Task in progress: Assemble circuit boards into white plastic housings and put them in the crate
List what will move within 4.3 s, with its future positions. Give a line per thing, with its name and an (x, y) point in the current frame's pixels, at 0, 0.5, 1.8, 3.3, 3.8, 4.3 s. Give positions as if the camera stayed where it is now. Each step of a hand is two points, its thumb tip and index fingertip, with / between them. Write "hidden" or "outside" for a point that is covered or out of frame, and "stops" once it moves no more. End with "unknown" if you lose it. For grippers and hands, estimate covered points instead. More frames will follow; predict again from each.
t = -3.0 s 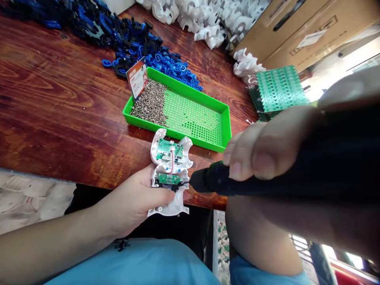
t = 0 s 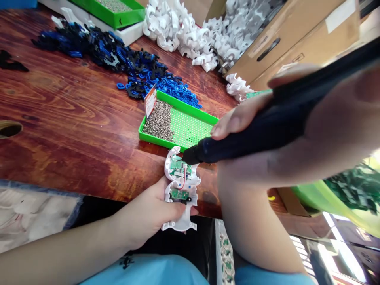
black electric screwdriver: (309, 99) (284, 109) (311, 84) hidden hidden (336, 141)
left hand: (198, 208)/(196, 181) (196, 209)/(194, 181) (191, 211)/(195, 190) (190, 216)/(195, 201) (186, 218)/(197, 201) (188, 213)/(194, 190)

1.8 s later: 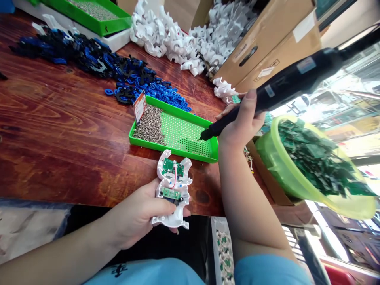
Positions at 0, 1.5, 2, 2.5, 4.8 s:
black electric screwdriver: (279, 89) hidden hidden (298, 137) hidden
left hand: (184, 210)/(187, 190) (183, 215)/(188, 200) (179, 217)/(189, 200) (180, 212)/(186, 190) (189, 200)/(189, 169)

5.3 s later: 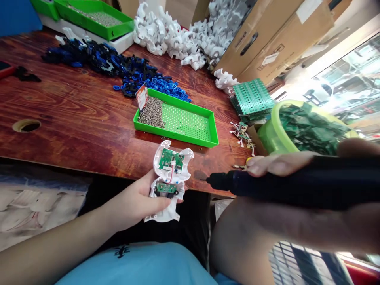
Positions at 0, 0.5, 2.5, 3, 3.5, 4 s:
white plastic housing with wired boards: (169, 182) (182, 228) (185, 224) (200, 238) (201, 242) (210, 249)
left hand: (180, 199)/(180, 175) (174, 269)/(198, 225) (165, 244)/(190, 235) (172, 232)/(197, 204) unknown

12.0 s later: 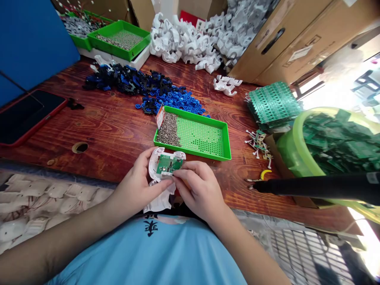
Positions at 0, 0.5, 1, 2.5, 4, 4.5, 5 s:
white plastic housing: (161, 180) (166, 185) (167, 184) (143, 172) (139, 176) (146, 179) (147, 177)
green circuit board: (169, 165) (174, 169) (173, 169) (145, 155) (141, 158) (149, 158) (148, 156)
left hand: (171, 178)/(159, 149) (178, 183)/(168, 156) (176, 184)/(169, 157) (148, 160)/(144, 148) (141, 168)/(149, 154) (151, 182)/(154, 157) (153, 191)/(151, 157)
right hand: (177, 177)/(174, 174) (182, 182)/(178, 179) (178, 180)/(177, 178) (152, 157)/(157, 149) (144, 194)/(140, 190) (150, 187)/(150, 185) (152, 186)/(150, 183)

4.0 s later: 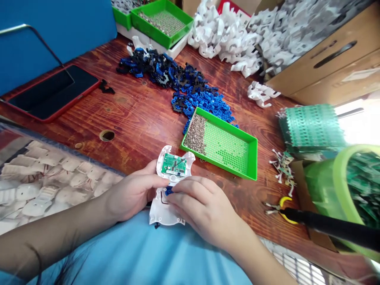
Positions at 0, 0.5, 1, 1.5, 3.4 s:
white plastic housing: (170, 184) (176, 190) (179, 188) (177, 181) (162, 173)
green circuit board: (174, 165) (181, 167) (182, 166) (177, 160) (165, 156)
small blue plastic button: (169, 190) (173, 193) (175, 193) (179, 189) (161, 177)
left hand: (174, 178)/(181, 162) (182, 195)/(185, 165) (185, 205)/(185, 167) (183, 199)/(182, 166) (167, 175)/(156, 143)
right hand: (173, 205)/(167, 198) (178, 198)/(176, 194) (181, 198)/(179, 194) (184, 193)/(193, 171) unknown

